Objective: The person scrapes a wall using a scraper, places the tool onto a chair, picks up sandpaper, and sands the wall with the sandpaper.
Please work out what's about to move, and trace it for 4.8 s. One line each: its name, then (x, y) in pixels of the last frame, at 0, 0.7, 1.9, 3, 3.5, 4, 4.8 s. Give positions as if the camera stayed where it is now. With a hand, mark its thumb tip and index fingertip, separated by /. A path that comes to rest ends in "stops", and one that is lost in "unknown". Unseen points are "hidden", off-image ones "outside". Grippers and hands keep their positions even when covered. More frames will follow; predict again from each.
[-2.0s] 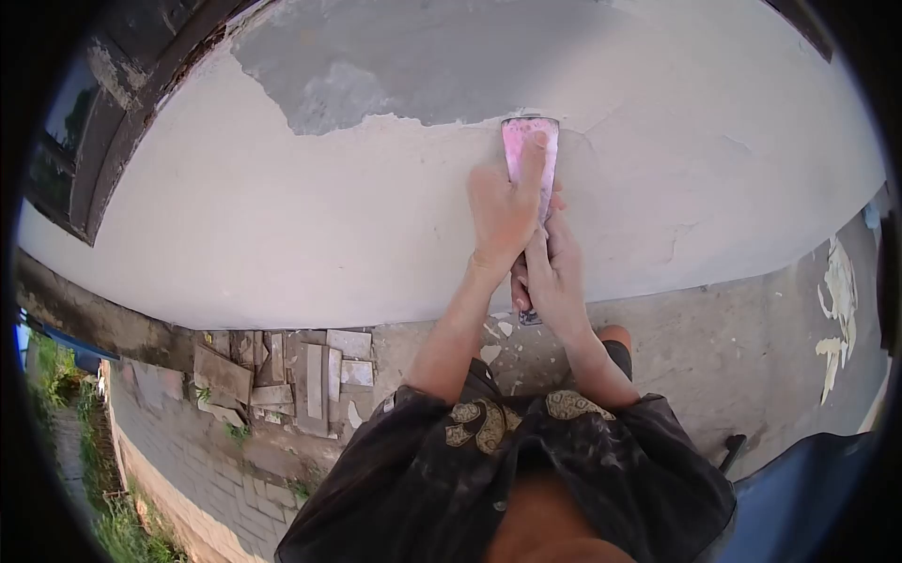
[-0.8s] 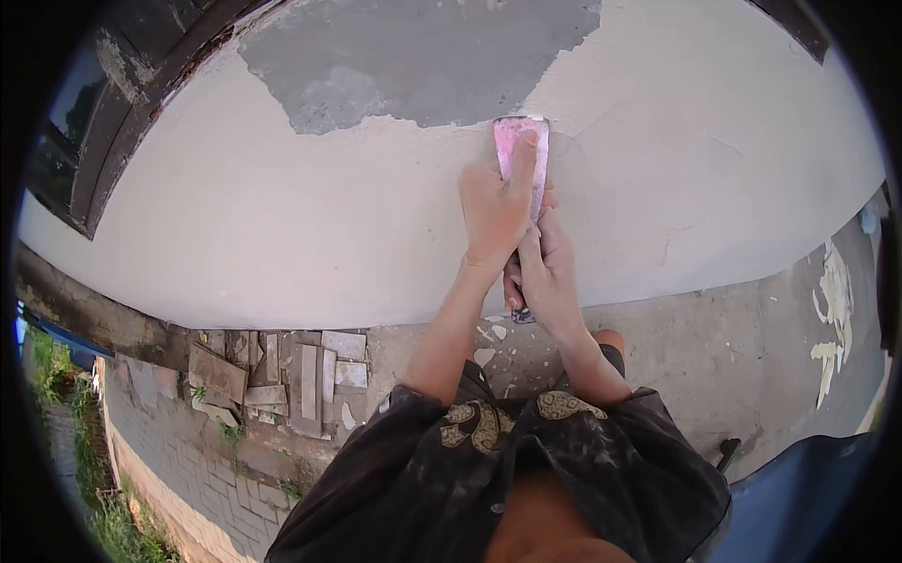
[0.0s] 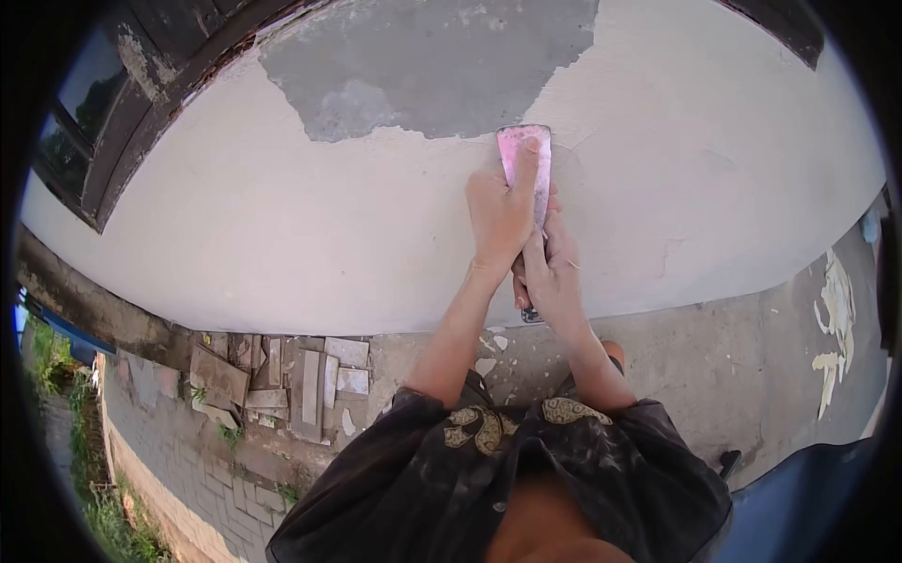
pink-bladed scraper with black handle: (540, 205) (542, 212) (544, 229) (522, 82) (468, 78) (455, 100) (466, 92)
left hand: (531, 145)/(545, 189) (532, 143)/(551, 191) (525, 186)/(540, 218) (407, 163)/(343, 115) (417, 173)/(375, 118) (414, 171)/(372, 117) (403, 165)/(372, 118)
right hand: (528, 230)/(514, 221) (532, 230)/(521, 212) (544, 248)/(534, 235) (536, 57)/(537, 35) (522, 39)/(520, 41) (497, 55)/(500, 58) (509, 67)/(509, 70)

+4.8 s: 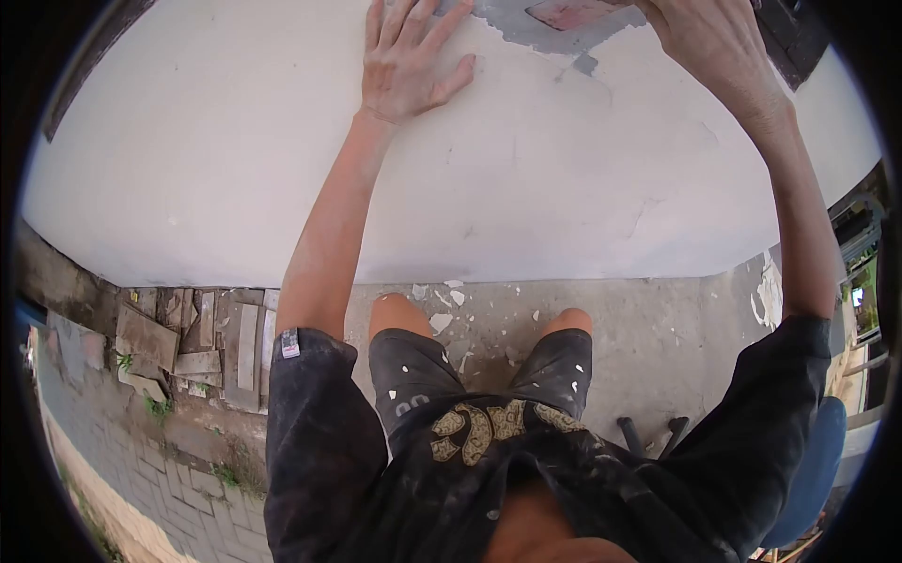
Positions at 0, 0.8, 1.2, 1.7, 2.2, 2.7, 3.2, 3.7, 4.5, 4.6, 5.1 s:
pink-bladed scraper with black handle: (599, 6) (614, 12) (605, 29) outside (567, 6) (617, 16) (626, 21) (623, 23) (659, 17) (630, 23) (608, 34)
left hand: (466, 58)/(463, 4) (472, 50)/(470, 1) (463, 57)/(455, 5) (549, 5)/outside (534, 19)/outside outside (531, 4)/outside (534, 8)/outside (535, 3)/outside (534, 8)/outside (535, 9)/outside
right hand: (646, 4)/(638, 7) (673, 1)/(667, 5) (636, 19)/(639, 24) outside unknown

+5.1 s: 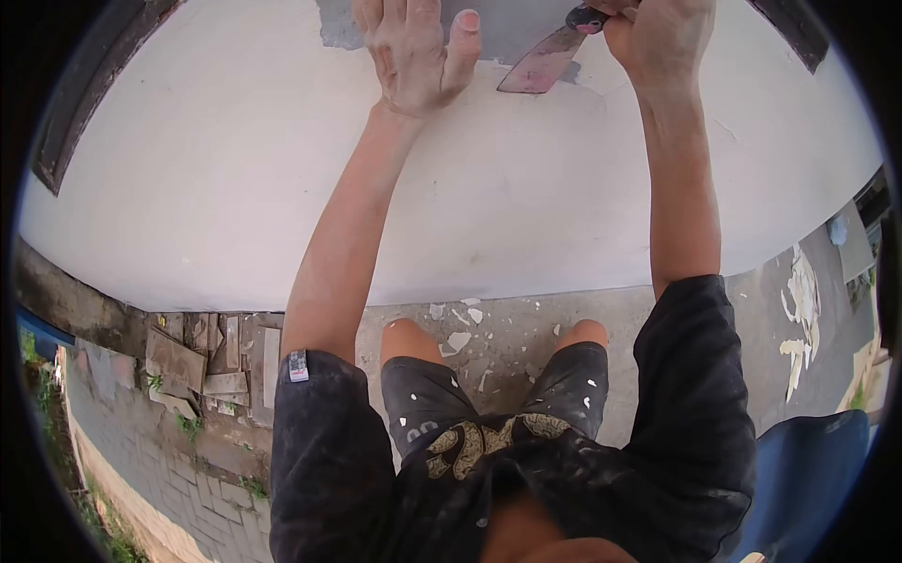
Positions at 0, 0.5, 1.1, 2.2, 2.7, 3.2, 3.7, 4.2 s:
pink-bladed scraper with black handle: (571, 34) (570, 34) (589, 25) (605, 24) (597, 11) (591, 20) (681, 207) (556, 337)
left hand: (478, 18)/outside (466, 9)/outside (472, 10)/outside (463, 11)/outside (445, 19)/outside (425, 31)/outside (533, 45)/outside (594, 85)/(612, 30)

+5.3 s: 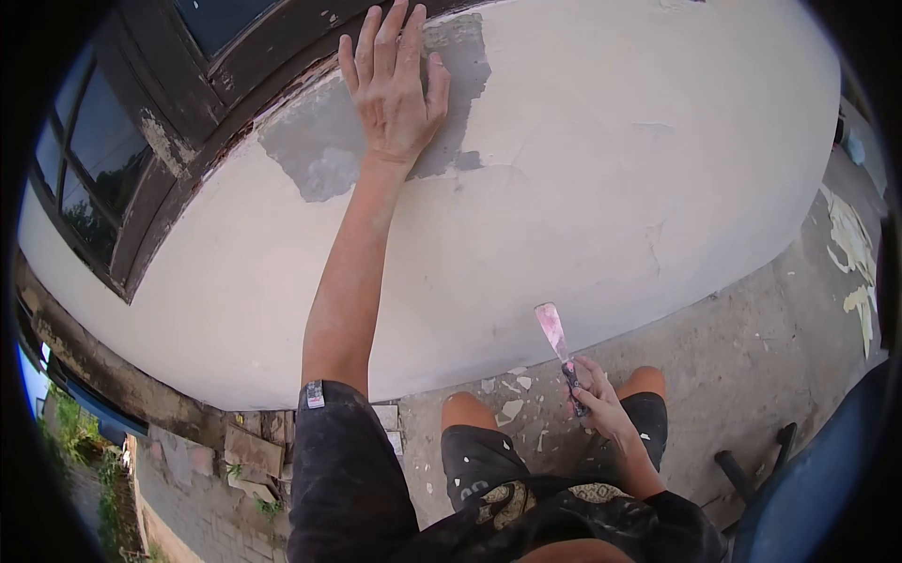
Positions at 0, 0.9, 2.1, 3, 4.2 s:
pink-bladed scraper with black handle: (564, 359) (520, 87) (479, 60) (454, 243) (464, 239)
left hand: (437, 55)/(431, 7) (414, 58)/(412, 15) (393, 60)/(367, 15) (385, 139)/(380, 107) (373, 164)/(366, 138)
right hand: (576, 387)/(571, 366) (548, 130)/(529, 100) (514, 97)/(503, 63) (463, 278)/(466, 236) (467, 273)/(467, 235)

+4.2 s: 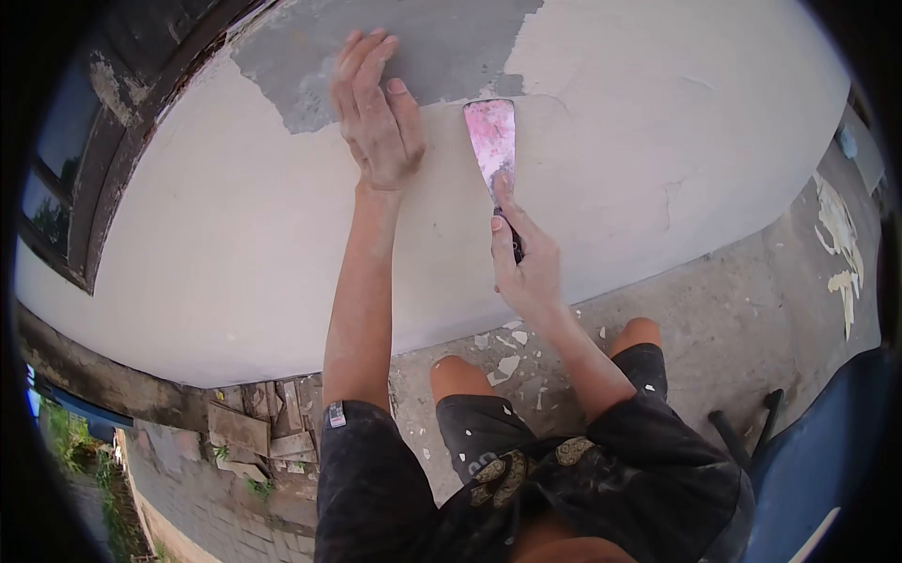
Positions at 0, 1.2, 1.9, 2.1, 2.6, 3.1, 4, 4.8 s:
pink-bladed scraper with black handle: (499, 180) (513, 159) (508, 168) (511, 169) (597, 204) (585, 318) (748, 38) outside
left hand: (393, 78)/(392, 40) (388, 81)/(384, 41) (393, 80)/(387, 41) (393, 81)/(385, 42) (433, 81)/(419, 29) (547, 72)/(546, 14) (491, 65)/(461, 21) (291, 71)/(244, 54)
right hand: (501, 222)/(501, 175) (518, 188)/(508, 150) (505, 215)/(501, 174) (510, 211)/(510, 171) (592, 228)/(600, 191) (585, 340)/(589, 311) unknown

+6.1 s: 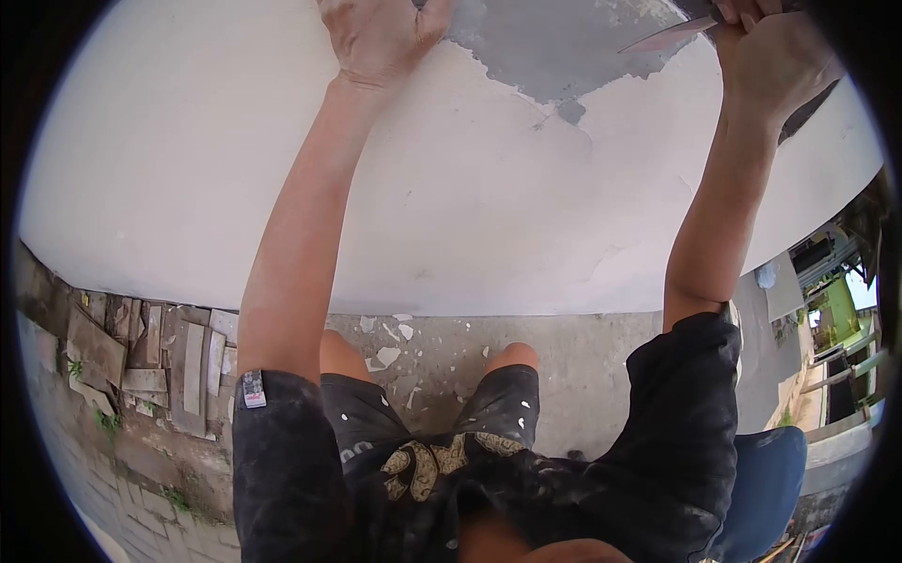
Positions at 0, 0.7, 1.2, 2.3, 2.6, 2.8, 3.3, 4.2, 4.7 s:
pink-bladed scraper with black handle: (699, 24) (688, 44) (703, 53) (691, 75) (707, 60) (715, 57) (704, 55) (710, 65) (679, 67)

